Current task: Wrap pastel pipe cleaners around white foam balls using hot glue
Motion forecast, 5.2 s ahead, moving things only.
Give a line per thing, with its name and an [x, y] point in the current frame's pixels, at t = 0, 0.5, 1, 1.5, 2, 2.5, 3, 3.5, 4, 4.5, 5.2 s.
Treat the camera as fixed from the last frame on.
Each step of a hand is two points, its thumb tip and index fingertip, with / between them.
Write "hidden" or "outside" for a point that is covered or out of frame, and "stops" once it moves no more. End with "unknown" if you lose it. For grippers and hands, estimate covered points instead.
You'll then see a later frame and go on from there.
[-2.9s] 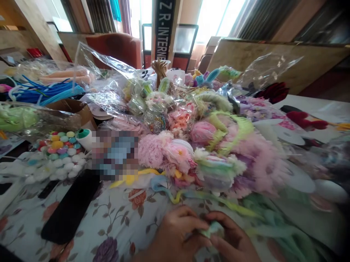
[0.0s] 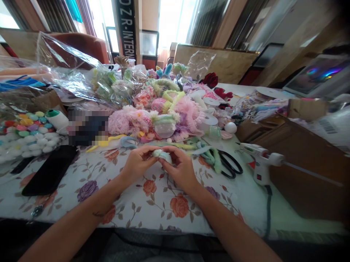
pastel pipe cleaner wrapped ball: [161, 154] [148, 143] [162, 156] [160, 154] [158, 154] [157, 157] [158, 156] [157, 157] [157, 159] [160, 155] [156, 151]
left hand: [160, 156]/[161, 148] [149, 145]/[148, 137] [153, 156]/[158, 153] [161, 157]/[162, 150] [157, 150]/[159, 150] [158, 152]/[159, 153] [157, 153]/[158, 153] [156, 150]/[156, 152] [158, 151]/[158, 148] [161, 155]/[162, 150] [155, 148]/[155, 149]
right hand: [161, 159]/[162, 149] [165, 154]/[164, 156] [162, 159]/[164, 155] [161, 158]/[162, 153] [159, 159]/[162, 162] [160, 158]/[158, 157] [164, 154]/[164, 157] [161, 160]/[158, 156] [154, 163]/[156, 154] [158, 156]/[160, 153] [161, 154]/[161, 147]

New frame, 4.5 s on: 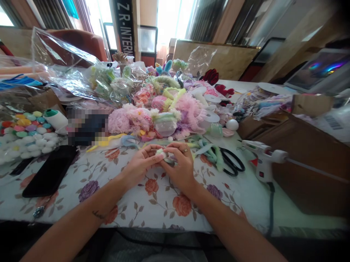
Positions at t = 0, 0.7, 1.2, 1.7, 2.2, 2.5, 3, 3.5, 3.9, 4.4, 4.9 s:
pastel pipe cleaner wrapped ball: [162, 154] [158, 150] [161, 155] [165, 150] [161, 150] [161, 153] [160, 151] [161, 153] [159, 154] [162, 155] [162, 161]
left hand: [163, 154]/[163, 149] [156, 147]/[157, 148] [156, 147]/[156, 147] [167, 158]/[163, 139] [159, 149]/[160, 146] [160, 152]/[160, 148] [157, 150]/[156, 149] [160, 150]/[161, 148] [166, 160]/[166, 151] [159, 151]/[161, 148] [161, 154]/[160, 148]
right hand: [160, 155]/[162, 152] [163, 153]/[162, 146] [163, 157]/[164, 154] [165, 154]/[169, 150] [171, 151]/[168, 144] [164, 152]/[159, 147] [161, 154]/[160, 148] [160, 154]/[164, 154] [162, 153]/[165, 154] [167, 152]/[167, 150] [161, 165]/[161, 157]

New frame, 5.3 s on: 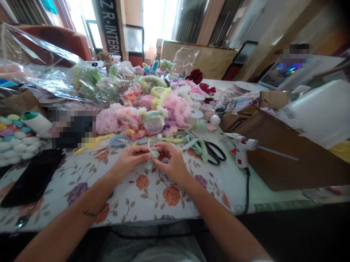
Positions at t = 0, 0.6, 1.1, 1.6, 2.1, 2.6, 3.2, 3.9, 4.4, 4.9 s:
pastel pipe cleaner wrapped ball: [154, 154] [154, 159] [153, 159] [143, 149] [138, 146] [138, 145] [139, 147] stops
white hot glue gun: [241, 144] [241, 144] [241, 144] [241, 144] [201, 154] [171, 167] [170, 167] [169, 167] [170, 168] [172, 166]
left hand: [152, 154]/[151, 152] [155, 160]/[156, 156] [151, 158]/[151, 156] [141, 143]/[138, 144] [138, 139]/[135, 143] [138, 137]/[136, 144] [139, 138]/[136, 146] stops
right hand: [153, 158]/[153, 146] [153, 165]/[152, 149] [160, 161]/[161, 144] [232, 156]/[242, 157] [187, 167]/[185, 164] [160, 176]/[161, 180] [159, 176]/[161, 183] [159, 176]/[162, 185] [159, 177]/[162, 187] [160, 175]/[162, 184]

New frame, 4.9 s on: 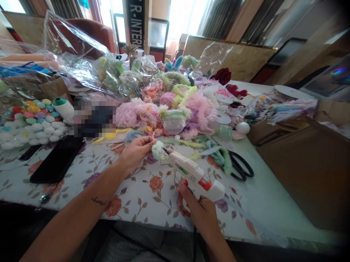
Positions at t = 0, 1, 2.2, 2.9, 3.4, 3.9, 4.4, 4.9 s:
pastel pipe cleaner wrapped ball: [157, 148] [157, 146] [154, 140] [157, 144] [161, 148] [162, 150] [165, 147] [165, 148]
white hot glue gun: [195, 175] [198, 175] [286, 168] stops
left hand: [161, 140]/[157, 145] [159, 141]/[155, 141] [153, 133]/[150, 138] [156, 136]/[151, 143] [160, 141]/[154, 148] [161, 146]/[156, 151] [165, 144]/[159, 146] [164, 145]/[159, 147]
right hand: [179, 182]/[179, 191] [180, 182]/[176, 185] [223, 171]/[225, 166] [168, 152]/[162, 149] [166, 153]/[165, 154] [165, 153]/[168, 154] [168, 153]/[168, 153] [167, 156]/[165, 156]

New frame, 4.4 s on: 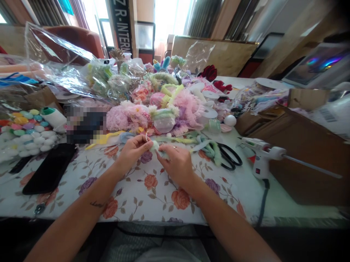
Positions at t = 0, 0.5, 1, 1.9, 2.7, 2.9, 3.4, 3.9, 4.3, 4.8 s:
pastel pipe cleaner wrapped ball: [155, 146] [155, 146] [155, 146] [161, 154] [159, 152] [159, 151] [157, 152] [158, 151] [160, 151] [160, 147]
left hand: [154, 142]/[150, 145] [154, 144]/[149, 146] [153, 144]/[149, 147] [157, 154]/[152, 155] [155, 145]/[155, 145] [161, 156]/[159, 144] [160, 153]/[156, 148] [152, 141]/[156, 145] [160, 150]/[157, 146] [153, 140]/[156, 141]
right hand: [158, 150]/[159, 151] [157, 153]/[156, 153] [158, 152]/[158, 152] [158, 159]/[169, 154] [159, 149]/[164, 150] [159, 146]/[164, 150] [158, 148]/[165, 153] [158, 146]/[165, 152] [158, 144]/[166, 152] [161, 143]/[166, 149]

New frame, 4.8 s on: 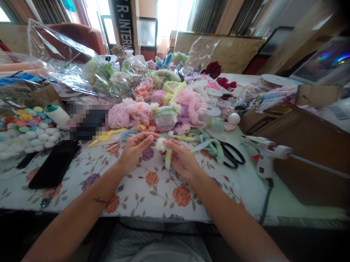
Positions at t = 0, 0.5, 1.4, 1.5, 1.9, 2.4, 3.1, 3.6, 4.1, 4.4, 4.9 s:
pastel pipe cleaner wrapped ball: [161, 145] [167, 139] [164, 141] [164, 141] [167, 138] [162, 147] [148, 137] [149, 137] [136, 129] [147, 138] [148, 141]
white hot glue gun: [266, 151] [266, 151] [266, 151] [266, 151] [266, 151] [266, 151] [266, 151] [266, 151] [266, 151] [266, 151] [278, 150]
left hand: [154, 138]/[157, 138] [139, 127]/[139, 136] [153, 140]/[151, 142] [153, 141]/[152, 142] [139, 125]/[133, 141] [161, 145]/[159, 139] [145, 133]/[142, 134] [147, 133]/[143, 137] [133, 127]/[129, 128] [144, 134]/[140, 134] [147, 135]/[143, 137]
right hand: [162, 140]/[167, 147] [169, 134]/[175, 139] [162, 146]/[168, 143] [163, 145]/[168, 142] [165, 141]/[173, 138] [159, 148]/[160, 144] [158, 148]/[153, 146] [150, 157]/[145, 157] [147, 168]/[147, 167] [269, 161]/[278, 162] [251, 155]/[257, 165]

